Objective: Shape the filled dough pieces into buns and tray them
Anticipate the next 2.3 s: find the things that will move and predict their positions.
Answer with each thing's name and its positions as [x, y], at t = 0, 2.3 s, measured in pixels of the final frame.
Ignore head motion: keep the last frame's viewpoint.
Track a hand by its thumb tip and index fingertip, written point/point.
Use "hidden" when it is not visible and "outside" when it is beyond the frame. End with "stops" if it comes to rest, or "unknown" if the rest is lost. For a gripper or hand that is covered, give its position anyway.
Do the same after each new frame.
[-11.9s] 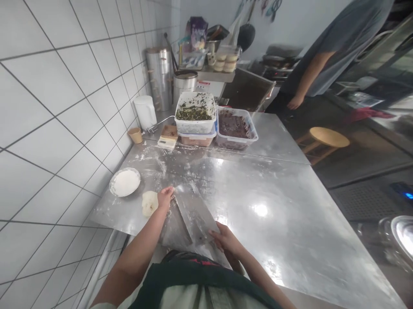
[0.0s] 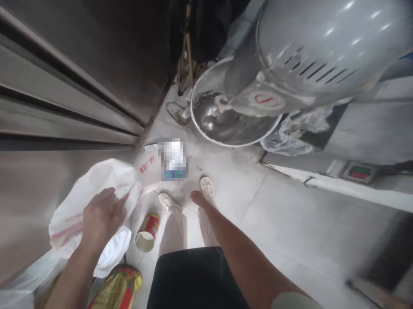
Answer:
white flour sack with red print: [94, 204] [153, 161]
left hand: [127, 197]/[115, 214] [122, 180]/[108, 169]
right hand: [192, 195]/[193, 197] [191, 160]/[194, 146]

